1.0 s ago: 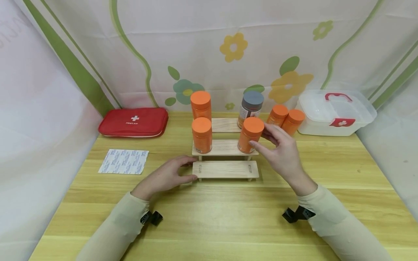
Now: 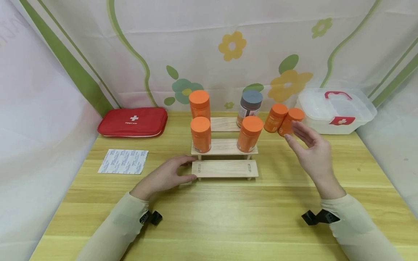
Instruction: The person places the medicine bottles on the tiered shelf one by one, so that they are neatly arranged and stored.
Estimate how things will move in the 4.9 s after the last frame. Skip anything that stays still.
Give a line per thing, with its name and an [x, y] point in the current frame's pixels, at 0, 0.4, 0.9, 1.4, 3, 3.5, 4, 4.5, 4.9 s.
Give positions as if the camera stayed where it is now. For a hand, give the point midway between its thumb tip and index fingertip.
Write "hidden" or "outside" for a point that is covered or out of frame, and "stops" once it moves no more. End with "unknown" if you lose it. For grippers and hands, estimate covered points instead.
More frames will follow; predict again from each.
orange medicine bottle: [291, 121] [291, 121] [291, 121] [291, 122] [299, 129] [299, 136] [289, 147] [268, 153] [250, 156]
right hand: [292, 129] [304, 125] [302, 120] [297, 117] [307, 125] [309, 136] [300, 147] [279, 155] [259, 158]

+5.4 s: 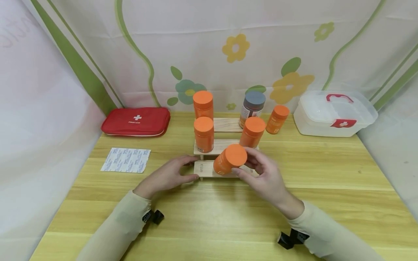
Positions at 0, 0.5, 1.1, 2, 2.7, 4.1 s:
orange medicine bottle: [230, 159] [214, 158] [207, 159] [204, 159] stops
right hand: [237, 162] [219, 159] [209, 158] [208, 160] [238, 162] [287, 126]

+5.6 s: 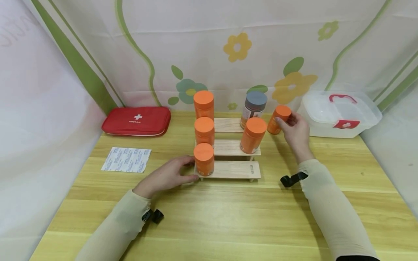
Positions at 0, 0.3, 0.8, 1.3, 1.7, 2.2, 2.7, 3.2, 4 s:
orange medicine bottle: [278, 120] [278, 120] [280, 121] [284, 124] [289, 129] [298, 136] [293, 146] [273, 155] [256, 160]
right hand: [284, 113] [284, 113] [286, 116] [290, 121] [297, 126] [307, 135] [304, 146] [282, 155] [262, 160]

